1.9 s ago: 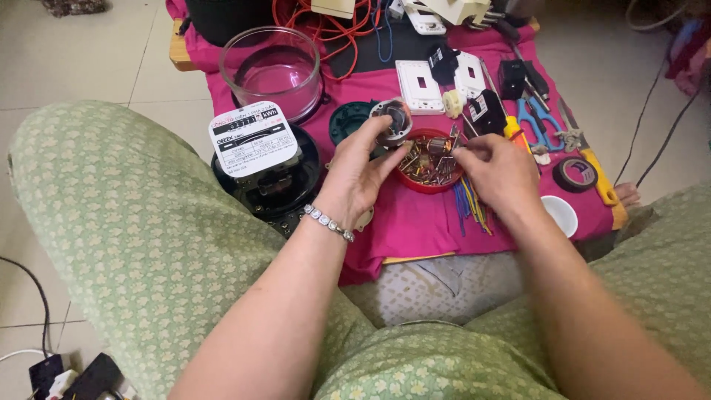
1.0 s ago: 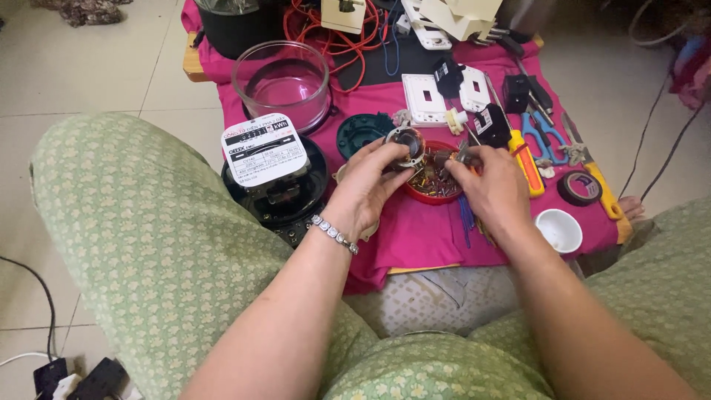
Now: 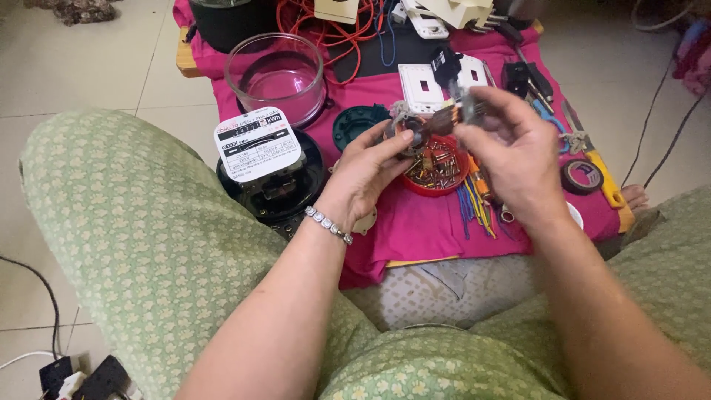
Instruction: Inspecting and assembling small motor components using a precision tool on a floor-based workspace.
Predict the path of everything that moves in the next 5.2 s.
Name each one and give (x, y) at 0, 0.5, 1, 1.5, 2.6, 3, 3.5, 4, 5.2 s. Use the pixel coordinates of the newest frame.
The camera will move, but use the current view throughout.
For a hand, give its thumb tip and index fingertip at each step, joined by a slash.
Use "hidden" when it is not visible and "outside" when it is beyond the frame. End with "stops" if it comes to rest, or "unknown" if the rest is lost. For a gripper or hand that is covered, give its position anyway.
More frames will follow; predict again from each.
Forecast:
gray motor stator housing: (409, 133) (411, 136) (414, 141) (417, 143) (420, 134) (416, 135) (417, 130) (421, 129) (435, 134)
copper-wound motor rotor with metal bracket: (450, 117) (436, 130) (432, 134) (434, 136) (441, 127) (438, 127) (438, 127) (441, 126) (424, 130)
left hand: (415, 130)/(390, 119) (426, 139)/(397, 122) (426, 133)/(404, 126) (423, 128)/(406, 128) (410, 121)/(403, 121) (404, 118)/(406, 127) (408, 119)/(399, 112) (412, 122)/(402, 113) (404, 128)/(408, 107)
right hand: (457, 135)/(477, 88) (426, 156)/(443, 109) (421, 158)/(438, 114) (417, 159)/(435, 118) (437, 140)/(456, 112) (430, 144)/(452, 109) (425, 150)/(446, 116) (430, 144)/(450, 111) (450, 135)/(446, 123)

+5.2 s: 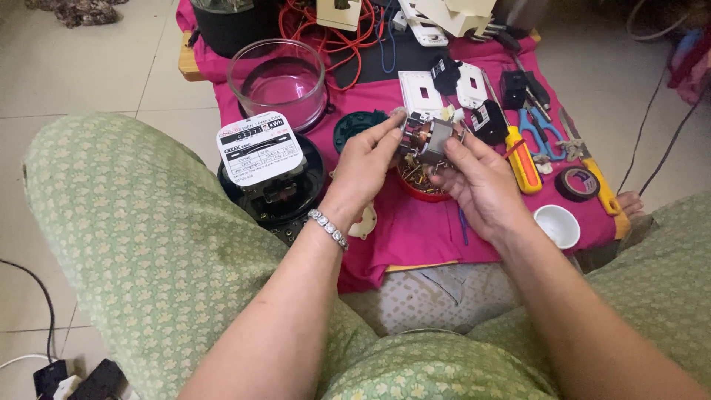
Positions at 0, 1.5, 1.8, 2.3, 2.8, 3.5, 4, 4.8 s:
gray motor stator housing: (433, 140) (416, 143) (416, 150) (414, 150) (416, 145) (418, 163) (405, 172) (410, 177)
copper-wound motor rotor with metal bracket: (422, 136) (427, 142) (421, 149) (416, 141) (418, 139) (415, 157) (404, 165) (413, 166)
left hand: (403, 134)/(407, 112) (396, 135)/(398, 132) (429, 136)/(402, 136) (432, 146)/(401, 146) (418, 123)/(407, 140) (419, 120)/(411, 152) (418, 137)/(400, 155) (413, 139)/(389, 159)
right hand: (448, 141)/(444, 129) (434, 144)/(445, 122) (419, 163)/(430, 122) (424, 155)/(436, 124) (422, 180)/(429, 117) (392, 189)/(422, 138) (401, 195)/(411, 148) (404, 196)/(415, 158)

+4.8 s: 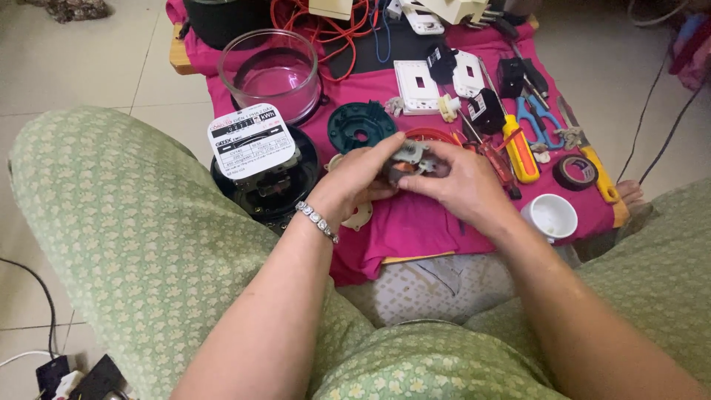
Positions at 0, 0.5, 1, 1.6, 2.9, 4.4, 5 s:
gray motor stator housing: (407, 170) (410, 160) (408, 160) (397, 165) (405, 163) (387, 164) (392, 165)
copper-wound motor rotor with metal bracket: (410, 159) (415, 148) (411, 151) (396, 156) (405, 160) (389, 157) (394, 159)
left hand: (410, 130)/(386, 152) (408, 123)/(385, 139) (397, 123)/(387, 143) (384, 128)/(376, 144) (409, 141)/(398, 135) (393, 125)/(380, 144) (393, 126)/(387, 148)
right hand: (401, 189)/(412, 151) (396, 176)/(414, 141) (392, 178)/(413, 148) (383, 185)/(400, 151) (428, 161)/(420, 137) (448, 162)/(441, 158) (437, 162)/(428, 160)

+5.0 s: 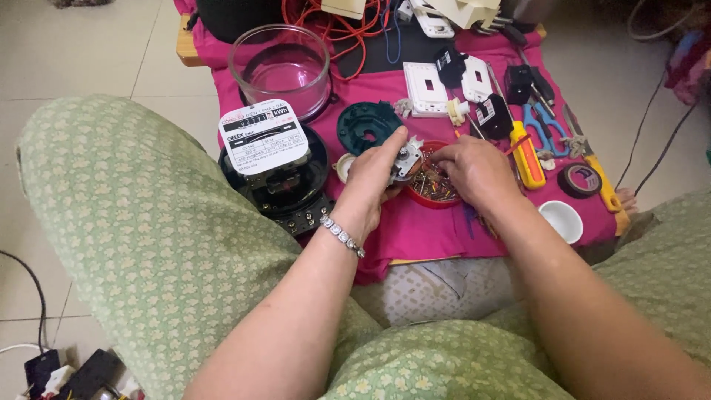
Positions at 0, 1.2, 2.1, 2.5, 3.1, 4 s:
gray motor stator housing: (403, 166) (403, 165) (401, 165) (405, 166) (410, 171) (417, 171)
copper-wound motor rotor with metal bracket: (405, 159) (405, 158) (403, 159) (408, 159) (413, 164) (420, 164)
left hand: (409, 127)/(398, 148) (407, 128)/(397, 150) (408, 130)/(396, 152) (414, 130)/(403, 148) (420, 133)/(407, 151) (428, 134)/(412, 148)
right hand: (444, 164)/(435, 162) (445, 170)/(440, 166) (439, 139)/(434, 122) (440, 137)/(437, 124) (431, 143)/(426, 134) (443, 146)/(439, 138)

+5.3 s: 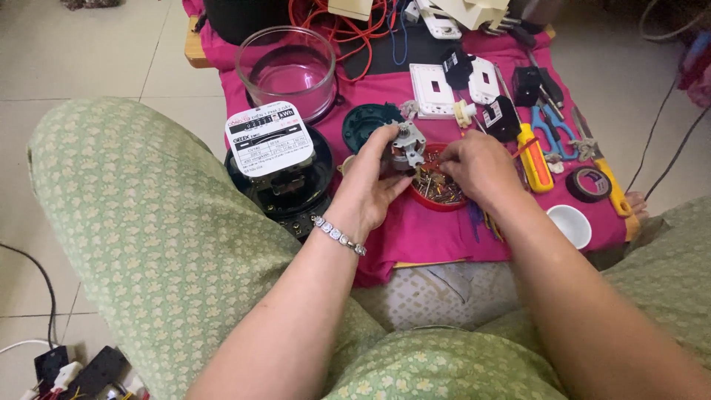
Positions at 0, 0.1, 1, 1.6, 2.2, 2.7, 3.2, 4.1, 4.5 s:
gray motor stator housing: (404, 154) (404, 154) (407, 157) (417, 164) (410, 163) (406, 156) (420, 162) (417, 183) (412, 179)
copper-wound motor rotor with metal bracket: (407, 142) (407, 142) (410, 145) (420, 152) (415, 151) (408, 144) (423, 150) (416, 183) (411, 180)
small metal screw: hidden hidden (455, 143) (439, 148) (431, 153) hidden hidden hidden hidden
left hand: (398, 121)/(384, 142) (396, 123)/(381, 144) (402, 125)/(389, 133) (417, 136)/(400, 136) (411, 133)/(394, 135) (400, 122)/(390, 137) (422, 122)/(405, 135) (416, 130)/(418, 157) (411, 136)/(417, 153)
right hand: (445, 166)/(442, 163) (446, 166)/(444, 163) (460, 147)/(460, 128) (445, 154)/(444, 144) (454, 158)/(436, 154) (461, 140)/(454, 143) (440, 138)/(434, 157) (422, 163)/(423, 158) (435, 152)/(429, 145)

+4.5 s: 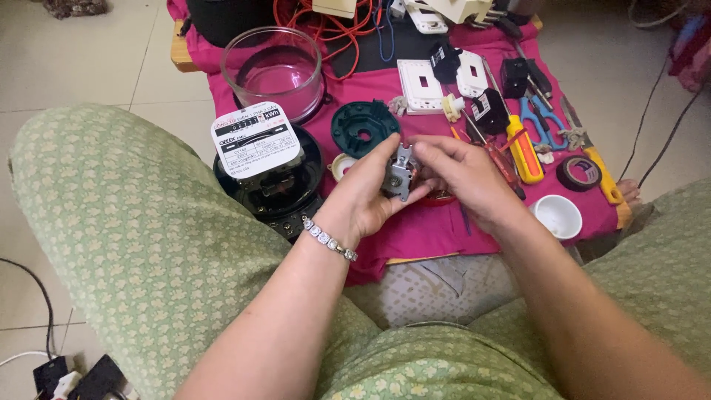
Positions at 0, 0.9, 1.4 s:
gray motor stator housing: (400, 176) (379, 158) (379, 155)
copper-wound motor rotor with metal bracket: (399, 177) (379, 158) (379, 155)
left hand: (397, 132)/(405, 150) (365, 122)/(371, 137) (370, 123)/(376, 135)
right hand: (421, 148)/(416, 142) (481, 174)/(481, 167) (494, 167)/(502, 150)

